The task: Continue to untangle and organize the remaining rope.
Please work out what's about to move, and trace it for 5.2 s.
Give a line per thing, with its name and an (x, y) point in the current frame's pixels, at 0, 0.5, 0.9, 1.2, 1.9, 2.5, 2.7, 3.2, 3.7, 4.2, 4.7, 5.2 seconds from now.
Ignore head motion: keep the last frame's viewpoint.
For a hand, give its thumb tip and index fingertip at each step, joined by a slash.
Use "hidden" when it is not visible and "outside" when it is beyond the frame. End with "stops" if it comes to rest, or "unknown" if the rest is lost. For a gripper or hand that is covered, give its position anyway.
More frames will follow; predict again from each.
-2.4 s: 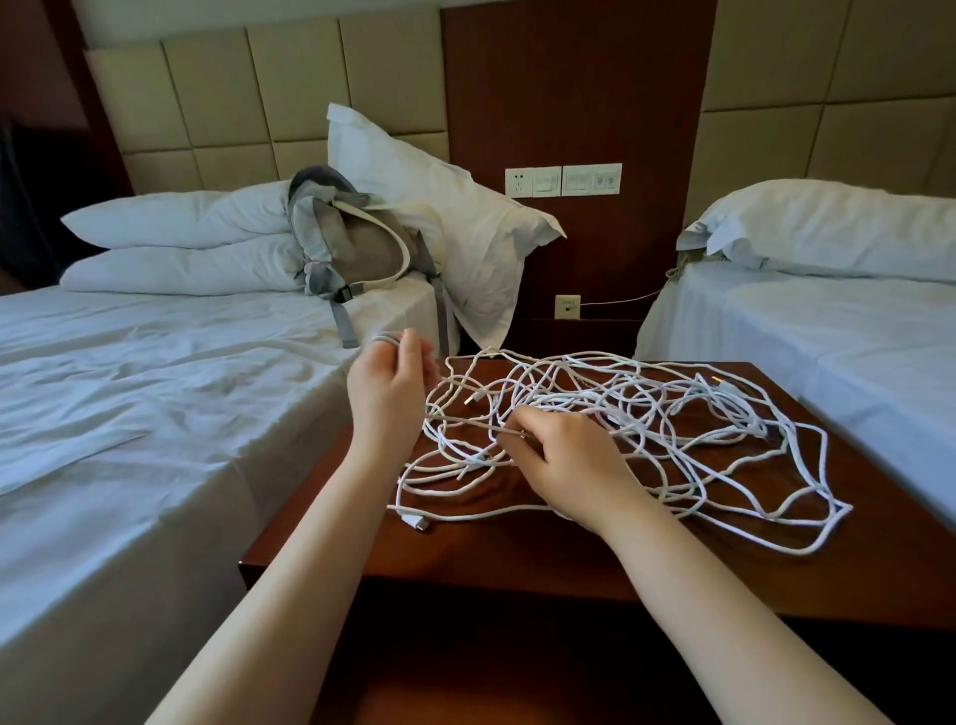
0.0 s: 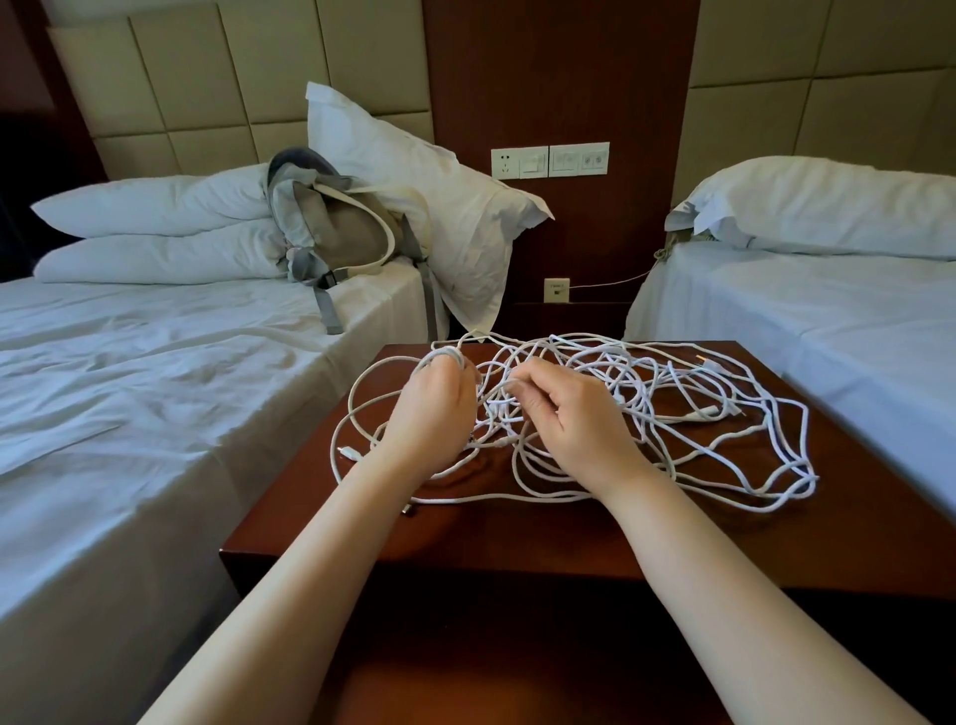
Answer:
white cable: (466, 371) (475, 382) (484, 368) (460, 348) (445, 365) (467, 356) (433, 330) (375, 346) (377, 347) (493, 407) (418, 332) (417, 315)
left hand: (465, 359)/(466, 385) (456, 348)/(471, 385) (485, 339)/(461, 382) (465, 320)/(453, 356) (448, 351)/(441, 380) (487, 336)/(442, 379) (409, 304)/(386, 346) (332, 318)/(340, 322) (390, 356)/(395, 358) (520, 376)/(501, 444) (445, 308)/(426, 352) (398, 304)/(378, 355)
right hand: (510, 378)/(509, 394) (526, 369)/(526, 390) (562, 358)/(553, 382) (548, 376)/(544, 399) (522, 391)/(518, 396) (525, 366)/(514, 372) (536, 383)/(545, 412) (531, 395)/(516, 395) (520, 407)/(510, 411) (556, 356)/(541, 351) (544, 380)/(540, 388) (540, 366)/(532, 360)

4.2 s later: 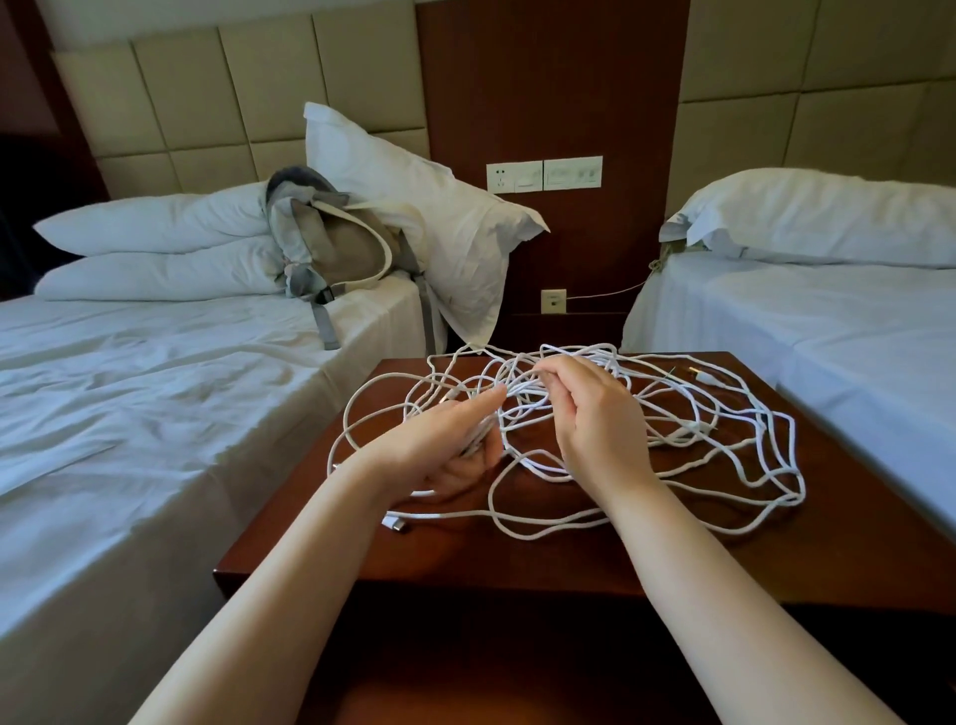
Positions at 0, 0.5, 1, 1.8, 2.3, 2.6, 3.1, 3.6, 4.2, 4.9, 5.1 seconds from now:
white cable: (485, 423) (411, 350) (409, 333) (448, 367) (469, 373) (472, 375) (491, 400) (463, 390) (416, 296) (510, 375) (465, 358)
left hand: (512, 392)/(493, 461) (436, 327)/(417, 371) (391, 322)/(371, 375) (470, 334)/(429, 390) (492, 352)/(462, 400) (492, 367)/(465, 400) (481, 349)/(470, 374) (434, 319)/(447, 352) (369, 267)/(407, 306) (479, 343)/(481, 387) (425, 327)/(442, 364)
right hand: (547, 371)/(533, 366) (536, 395)/(533, 402) (532, 381)/(525, 375) (515, 349)/(488, 322) (497, 348)/(497, 371) (497, 348)/(481, 372) (501, 356)/(504, 386) (478, 358)/(489, 385) (434, 260)/(439, 307) (556, 297)/(548, 343) (491, 350)/(489, 389)

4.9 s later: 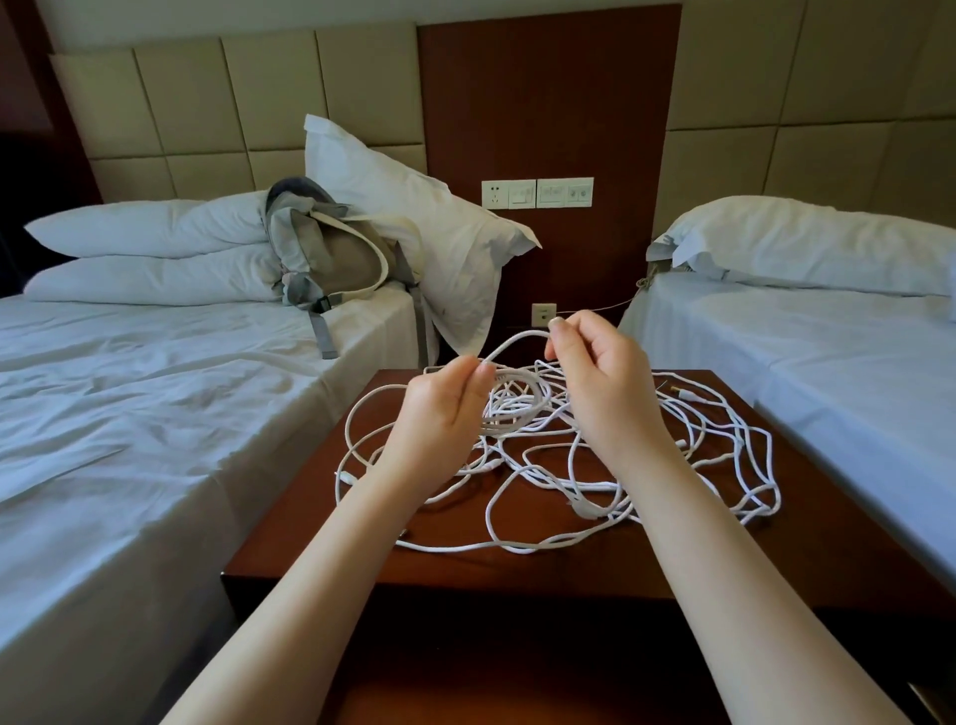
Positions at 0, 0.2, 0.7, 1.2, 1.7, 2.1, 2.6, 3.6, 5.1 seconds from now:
white cable: (511, 392) (468, 374) (468, 345) (582, 458) (467, 353) (537, 370) (550, 416) (517, 349) (533, 437)
left hand: (483, 361)/(484, 402) (431, 344)/(446, 379) (427, 314)/(455, 353) (574, 425)/(557, 471) (434, 340)/(440, 384) (514, 341)/(508, 384) (538, 394)/(514, 436) (494, 318)/(488, 372) (541, 416)/(509, 433)
right hand: (555, 321)/(547, 363) (494, 368)/(491, 403) (508, 398)/(535, 432) (565, 336)/(579, 376) (485, 418)/(491, 455) (521, 399)/(534, 429) (548, 361)/(548, 396) (523, 380)/(526, 407) (547, 414)/(536, 421)

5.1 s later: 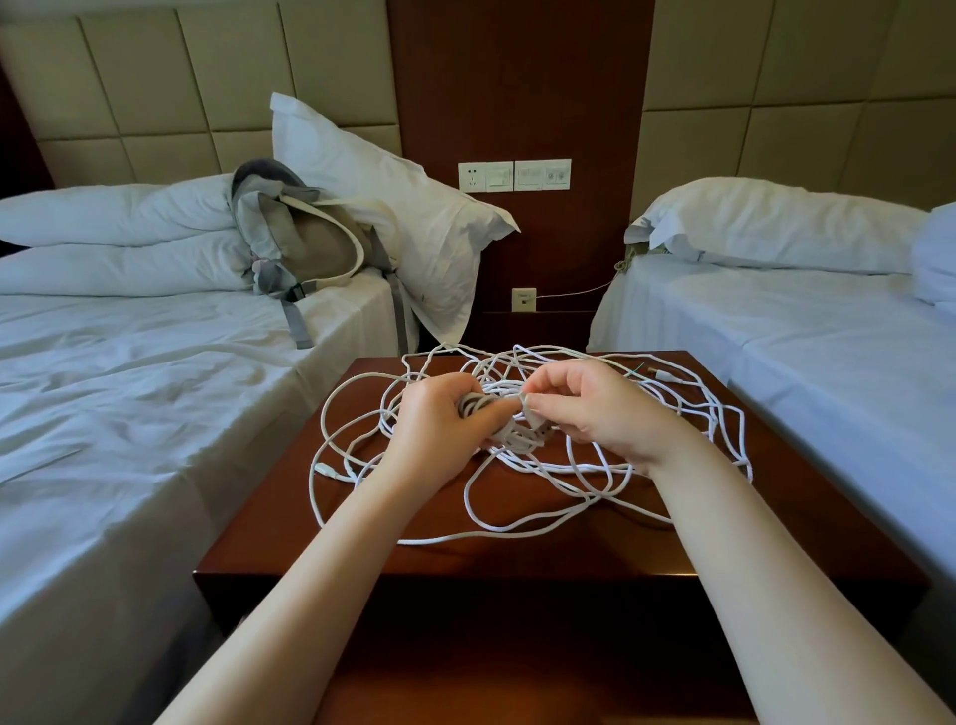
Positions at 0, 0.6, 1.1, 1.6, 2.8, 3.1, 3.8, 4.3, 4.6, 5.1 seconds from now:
white cable: (511, 422) (507, 422) (499, 421) (503, 424) (501, 405) (492, 399) (496, 402) (504, 411) (505, 408) (494, 398)
left hand: (518, 401)/(487, 419) (503, 390)/(488, 422) (491, 384)/(484, 421) (495, 383)/(492, 416) (489, 357)/(476, 404) (478, 356)/(461, 404) (485, 365)/(474, 411) (507, 378)/(477, 405) (495, 380)/(480, 406) (476, 372)/(476, 388)
right hand: (524, 398)/(514, 406) (518, 422)/(517, 418) (502, 405)/(501, 403) (514, 426)/(509, 413) (508, 413)/(516, 405) (503, 390)/(502, 403) (501, 400)/(503, 397) (509, 413)/(514, 392) (519, 407)/(520, 387) (513, 379)/(502, 377)

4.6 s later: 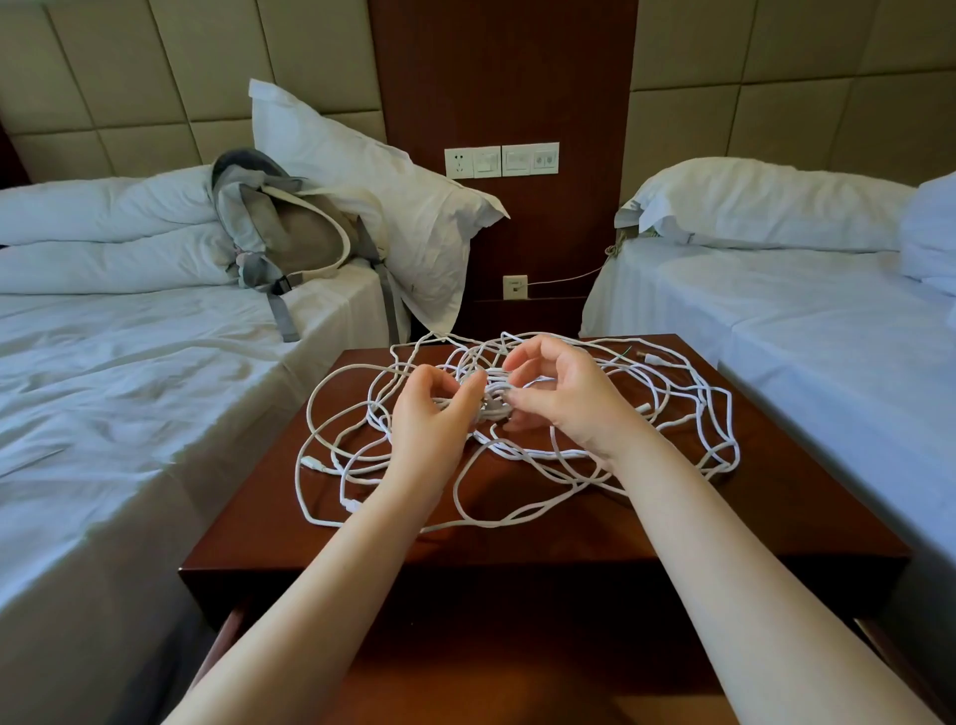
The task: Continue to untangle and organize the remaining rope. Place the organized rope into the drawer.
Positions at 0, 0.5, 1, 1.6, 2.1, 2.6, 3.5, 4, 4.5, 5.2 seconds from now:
white cable: (491, 396) (480, 387) (414, 395) (351, 513) (277, 719) outside outside outside hidden hidden
white cable: hidden hidden hidden (350, 519) (350, 519) (350, 519) (371, 495) (352, 427) (416, 334) (416, 297)
left hand: (479, 368)/(464, 394) (459, 360)/(460, 376) (393, 363)/(397, 389) (309, 482)/(314, 525) (219, 601)/(211, 612) (236, 624)/(225, 642) (349, 457)/(341, 461) (330, 370)/(348, 396) (394, 288)/(415, 322) (398, 346)/(419, 369)
right hand: (505, 395)/(504, 374) (496, 367)/(486, 364) (426, 397)/(427, 386) (354, 538)/(356, 506) outside/(291, 724) outside (430, 437)/(416, 441) (400, 437)/(401, 442) (407, 345)/(394, 316) (411, 232)/(403, 286)

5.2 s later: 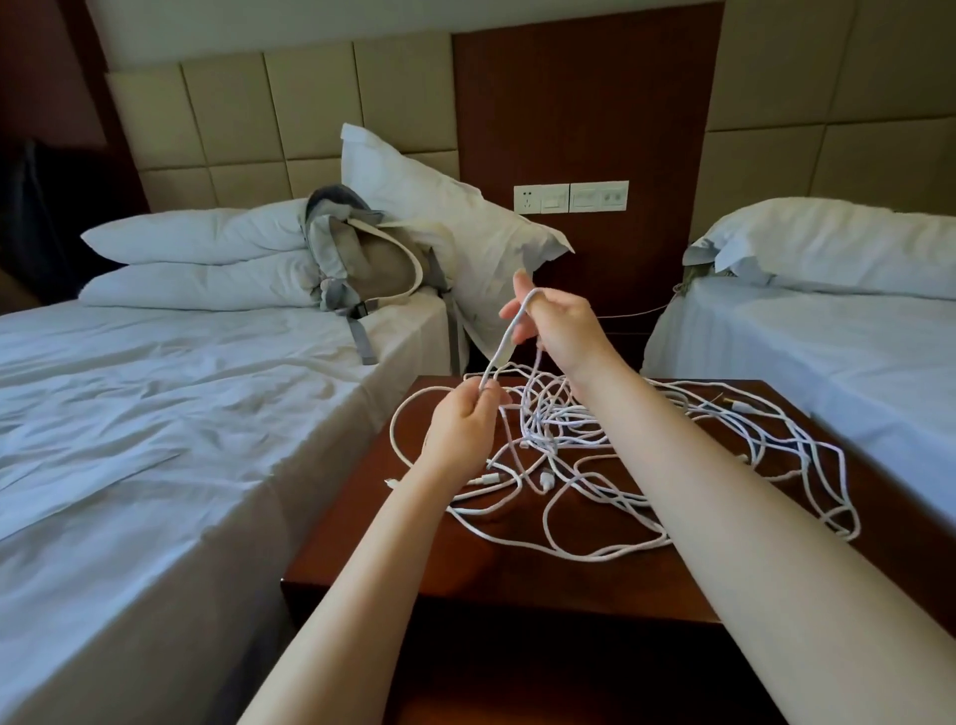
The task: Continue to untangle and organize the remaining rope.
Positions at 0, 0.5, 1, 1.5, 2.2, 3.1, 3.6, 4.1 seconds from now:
white cable: (509, 332) (512, 339) (497, 398) (470, 412) (549, 446) (402, 380) (466, 397) (522, 438)
left hand: (489, 379)/(509, 403) (494, 390)/(491, 418) (525, 355)/(532, 362) (426, 355)/(451, 371) (578, 430)/(557, 474) (380, 346)/(405, 350) (471, 382)/(487, 425) (541, 399)/(517, 468)
right hand: (516, 271)/(500, 321) (564, 333)/(556, 357) (508, 433)/(511, 433) (548, 415)/(556, 434) (593, 381)/(583, 382) (517, 472)/(524, 479) (548, 418)/(544, 424) (553, 410)/(546, 416)

